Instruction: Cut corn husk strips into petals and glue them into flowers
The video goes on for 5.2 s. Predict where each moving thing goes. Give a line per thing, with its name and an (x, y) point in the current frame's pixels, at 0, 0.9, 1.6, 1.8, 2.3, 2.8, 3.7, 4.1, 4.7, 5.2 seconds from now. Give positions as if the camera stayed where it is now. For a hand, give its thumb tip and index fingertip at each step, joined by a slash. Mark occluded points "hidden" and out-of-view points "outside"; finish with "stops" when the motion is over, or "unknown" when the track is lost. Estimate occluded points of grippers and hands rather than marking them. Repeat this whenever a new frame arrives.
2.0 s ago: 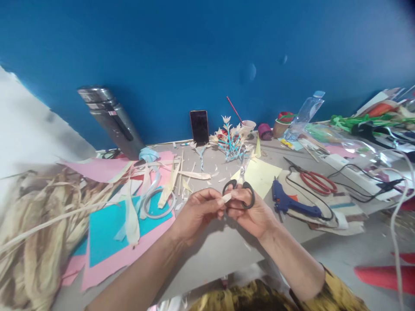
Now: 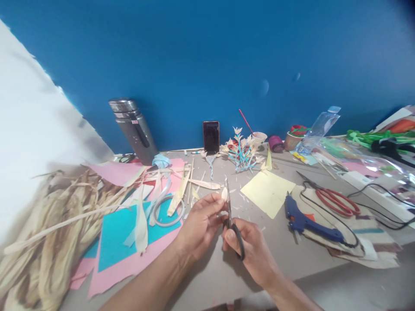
black-handled scissors: (231, 221) (232, 222) (236, 222) (253, 212) (249, 204) (251, 210) (246, 196) stops
small corn husk petals: (224, 194) (225, 195) (224, 196) (224, 195) (232, 199) (234, 204) (236, 212) (250, 212) (256, 218) (253, 207)
left hand: (227, 200)/(223, 206) (226, 201)/(224, 206) (223, 200)/(221, 206) (225, 200)/(221, 203) (234, 210)/(227, 205) (234, 213)/(227, 208) (239, 217)/(232, 219) (231, 205)/(226, 209) (215, 210)/(223, 208) (224, 208)/(224, 211)
right hand: (224, 231)/(228, 249) (223, 232)/(229, 250) (228, 231)/(236, 250) (243, 220)/(256, 232) (251, 216)/(260, 211) (257, 221)/(260, 216) (234, 213)/(238, 218) (252, 213)/(252, 220) (259, 215)/(258, 224) (253, 208)/(254, 215)

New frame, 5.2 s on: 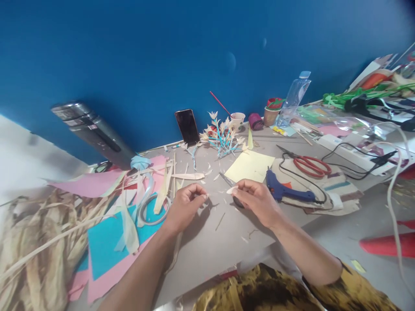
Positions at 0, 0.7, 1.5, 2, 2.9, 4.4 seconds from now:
small corn husk petals: (231, 190) (217, 192) (229, 189) (230, 190) (220, 196) (219, 192)
left hand: (205, 197)/(206, 199) (211, 199)/(208, 201) (211, 181)/(216, 182) (210, 180)/(213, 184) (206, 203)/(207, 207) (217, 193)/(215, 192)
right hand: (231, 191)/(234, 197) (215, 193)/(220, 195) (233, 188)/(234, 191) (232, 189)/(232, 192) (221, 200)/(225, 200) (220, 192)/(223, 194)

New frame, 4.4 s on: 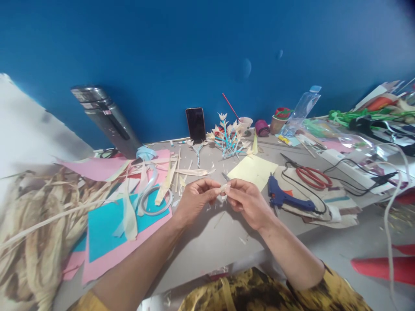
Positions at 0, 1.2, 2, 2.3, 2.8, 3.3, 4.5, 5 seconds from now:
blue hot glue gun: (284, 199) (284, 199) (284, 199) (284, 199) (284, 199) (284, 199) hidden (261, 208)
small corn husk petals: (223, 189) (223, 187) (218, 182) (214, 177) (222, 188) stops
left hand: (222, 190)/(218, 189) (221, 191)/(217, 197) (216, 185)/(213, 192) (214, 184)/(209, 189) (223, 194)/(220, 197) (221, 191)/(215, 195) (220, 188)/(213, 195) (222, 193)/(218, 196)
right hand: (225, 189)/(227, 193) (226, 190)/(225, 194) (221, 189)/(221, 193) (236, 197)/(235, 201) (227, 186)/(228, 196) (265, 197)/(265, 198) unknown

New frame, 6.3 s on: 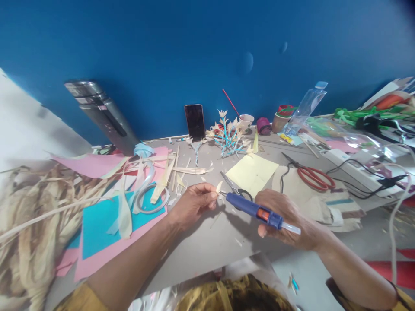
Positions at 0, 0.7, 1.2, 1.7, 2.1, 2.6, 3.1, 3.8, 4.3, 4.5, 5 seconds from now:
blue hot glue gun: (257, 211) (269, 194) (264, 193) (266, 200) stops
small corn husk petals: (220, 187) (219, 185) (214, 181) (217, 185) (217, 186) (218, 190) (217, 185) (214, 181) (212, 181) (183, 157) (165, 152)
left hand: (220, 195)/(215, 198) (218, 192)/(212, 194) (213, 188)/(207, 190) (215, 191)/(211, 194) (215, 191)/(211, 195) (215, 192)/(213, 197) (216, 193)/(211, 195) (213, 187)/(210, 191) (210, 187)/(206, 189) (186, 168)/(181, 172) (171, 161)/(166, 165)
right hand: (257, 233)/(261, 221) (271, 202)/(273, 200) (273, 200)/(267, 190) (225, 192)/(224, 194) (219, 186)/(219, 194) (220, 181)/(225, 194) (223, 177)/(223, 194) (218, 181)/(220, 191) (221, 178)/(222, 186) (227, 187)/(229, 195) (224, 209)/(223, 212)

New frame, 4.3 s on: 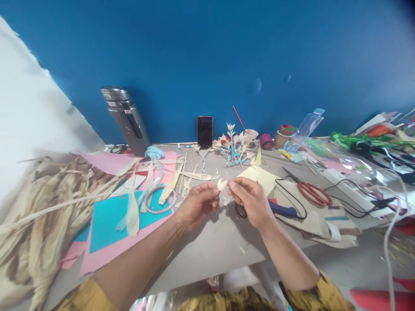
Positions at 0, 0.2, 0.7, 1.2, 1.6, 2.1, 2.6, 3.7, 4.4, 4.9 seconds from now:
small corn husk petals: (222, 185) (197, 161) (182, 155) (202, 168) (204, 168) (203, 168) (201, 169) (208, 173) stops
left hand: (220, 190)/(215, 192) (200, 171)/(194, 174) (186, 163)/(181, 166) (204, 175)/(199, 176) (206, 174)/(201, 178) (206, 174)/(201, 178) (202, 173)/(200, 178) (209, 178)/(206, 184) (211, 182)/(208, 186) (208, 178)/(206, 184)
right hand: (230, 183)/(230, 191) (234, 192)/(235, 200) (229, 213)/(228, 217) (224, 208)/(224, 212) (218, 176)/(214, 173) (206, 177)/(212, 174) (203, 174)/(210, 175) (214, 171)/(213, 170) (213, 171)/(215, 176) (212, 177)/(212, 177)

